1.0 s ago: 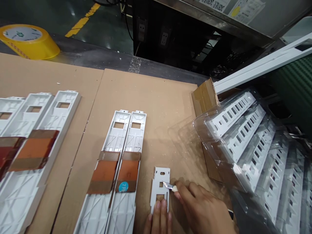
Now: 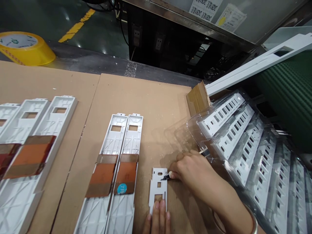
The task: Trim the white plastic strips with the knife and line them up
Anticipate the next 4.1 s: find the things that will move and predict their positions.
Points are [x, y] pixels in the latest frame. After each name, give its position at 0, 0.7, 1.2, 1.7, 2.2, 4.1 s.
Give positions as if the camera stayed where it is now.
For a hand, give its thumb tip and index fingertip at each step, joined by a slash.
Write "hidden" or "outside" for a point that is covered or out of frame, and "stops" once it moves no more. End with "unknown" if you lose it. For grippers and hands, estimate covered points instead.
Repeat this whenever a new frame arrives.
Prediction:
white plastic strip with cutouts: [158, 192] [147, 201] [144, 201] stops
small trimming knife: [170, 176] [173, 192] [160, 195] [159, 193] [159, 190] [147, 228]
left hand: [165, 222]/[167, 213] outside/[156, 220] outside/[154, 220] outside/[153, 221] outside/[153, 220] outside/[153, 221]
right hand: [173, 172]/[178, 177] [178, 195]/[172, 192] [163, 197]/[162, 194] [162, 195]/[162, 194] [163, 191]/[165, 193] [153, 209]/[144, 200]

